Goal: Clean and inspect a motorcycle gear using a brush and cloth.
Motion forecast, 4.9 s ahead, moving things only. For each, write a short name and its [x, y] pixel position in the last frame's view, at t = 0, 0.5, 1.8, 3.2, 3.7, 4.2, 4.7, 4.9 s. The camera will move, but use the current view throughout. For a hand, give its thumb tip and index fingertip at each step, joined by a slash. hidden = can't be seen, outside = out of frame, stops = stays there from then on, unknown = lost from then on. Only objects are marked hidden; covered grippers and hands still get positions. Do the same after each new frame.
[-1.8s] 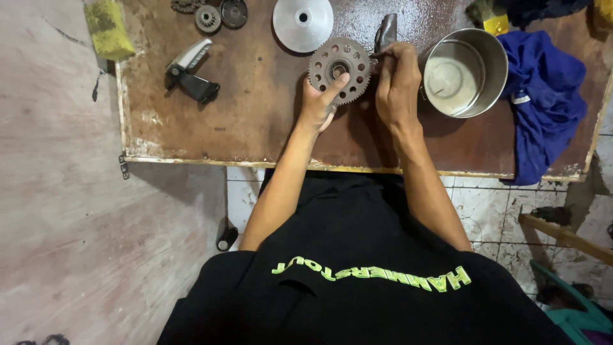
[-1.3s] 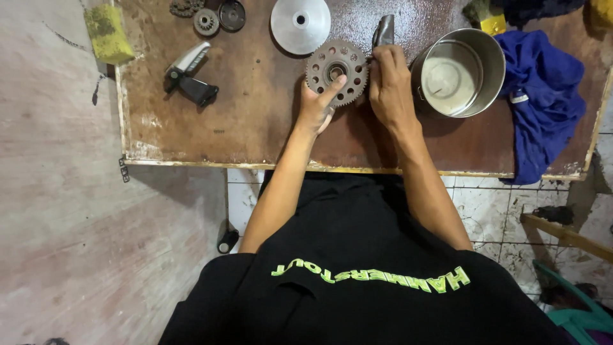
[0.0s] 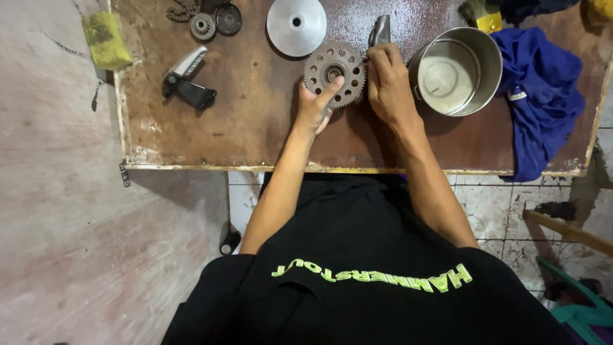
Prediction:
small folded piece of sandpaper: [369, 57] [365, 60] [371, 66] [473, 45] [378, 71] [370, 74] [376, 74] [376, 72]
right hand: [373, 64]/[369, 56] [372, 65]/[368, 55] [369, 72]/[375, 58] [469, 58]/[476, 36] [385, 71]/[383, 59] [374, 77]/[373, 64] stops

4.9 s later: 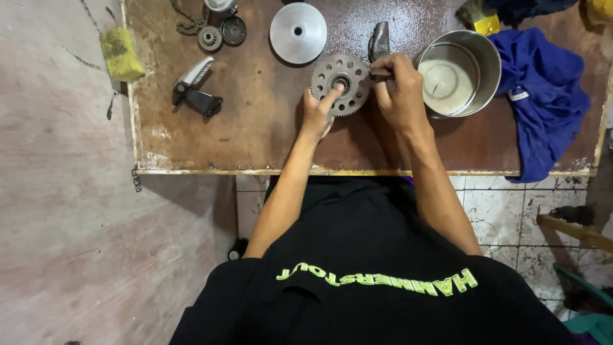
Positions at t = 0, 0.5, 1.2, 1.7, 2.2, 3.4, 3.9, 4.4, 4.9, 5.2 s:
small folded piece of sandpaper: [378, 72] [376, 75] [374, 73] [375, 71] [372, 74] [371, 69] [374, 69] [393, 62] [435, 68] [462, 56]
right hand: [381, 78]/[379, 65] [380, 81]/[377, 72] [381, 79]/[376, 70] [382, 78]/[376, 68] [380, 74]/[376, 67] [377, 73]/[374, 65] [380, 74]/[375, 63] [400, 67]/[400, 55] [442, 75]/[445, 64] [466, 61]/[468, 51]

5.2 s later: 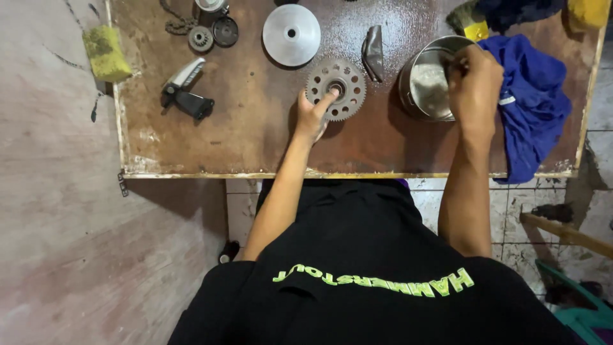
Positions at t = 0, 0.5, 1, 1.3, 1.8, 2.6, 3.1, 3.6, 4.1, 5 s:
large perforated metal gear: [336, 89] [338, 93] [338, 95] [338, 95] [338, 94] [338, 93] [347, 102] [351, 87] [334, 82] [340, 95]
small folded piece of sandpaper: [452, 61] [382, 74] [375, 79] [373, 80] [374, 81] [369, 76] [377, 76] [382, 79] [462, 60] [463, 48]
left hand: [334, 93]/[332, 78] [327, 96]/[330, 80] [335, 92]/[338, 79] [335, 92]/[338, 79] [336, 92]/[338, 79] [337, 90]/[340, 79] [337, 97]/[344, 80] [340, 111]/[347, 80] [317, 90]/[327, 83] [334, 101]/[337, 86]
right hand: [456, 65]/[458, 56] [387, 76]/[386, 69] [380, 80]/[376, 72] [379, 82]/[377, 74] [378, 83]/[375, 76] [378, 79]/[372, 72] [390, 73]/[382, 67] [374, 82]/[381, 74] [474, 67]/[466, 54] [469, 64]/[476, 44]

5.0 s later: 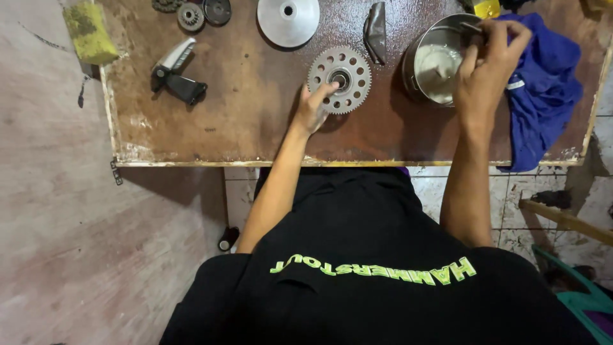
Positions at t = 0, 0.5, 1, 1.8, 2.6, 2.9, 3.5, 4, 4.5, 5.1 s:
small folded piece of sandpaper: [472, 29] [389, 64] [374, 63] [374, 61] [374, 68] [379, 72] [381, 76] [379, 74] [379, 73] [374, 66]
right hand: [477, 46]/[486, 25] [403, 69]/[399, 54] [389, 64]/[380, 61] [379, 65]/[376, 55] [376, 67]/[372, 57] [384, 71]/[379, 61] [386, 74]/[380, 65] [384, 74]/[377, 62] [380, 73]/[375, 64] [375, 73]/[372, 61]

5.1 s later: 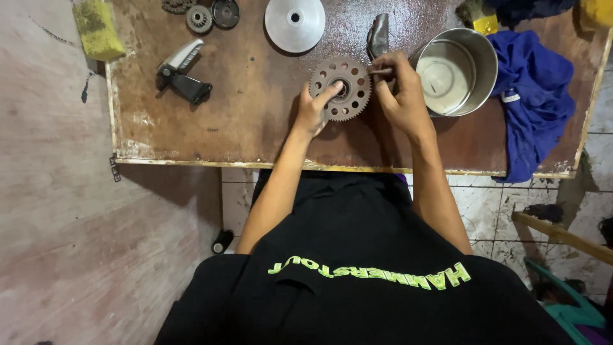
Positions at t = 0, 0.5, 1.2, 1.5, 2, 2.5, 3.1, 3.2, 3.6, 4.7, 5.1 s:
small folded piece of sandpaper: [380, 72] [376, 73] [374, 71] [375, 75] [375, 73] [375, 77] [376, 81] [376, 81] [396, 71] [381, 77] [380, 75]
right hand: [381, 79]/[379, 67] [384, 78]/[377, 69] [380, 76]/[376, 68] [380, 79]/[376, 68] [381, 75]/[376, 66] [381, 75]/[377, 65] [378, 79]/[383, 68] [379, 84]/[380, 70] [397, 74]/[397, 65] [389, 84]/[384, 71] [390, 77]/[382, 67]

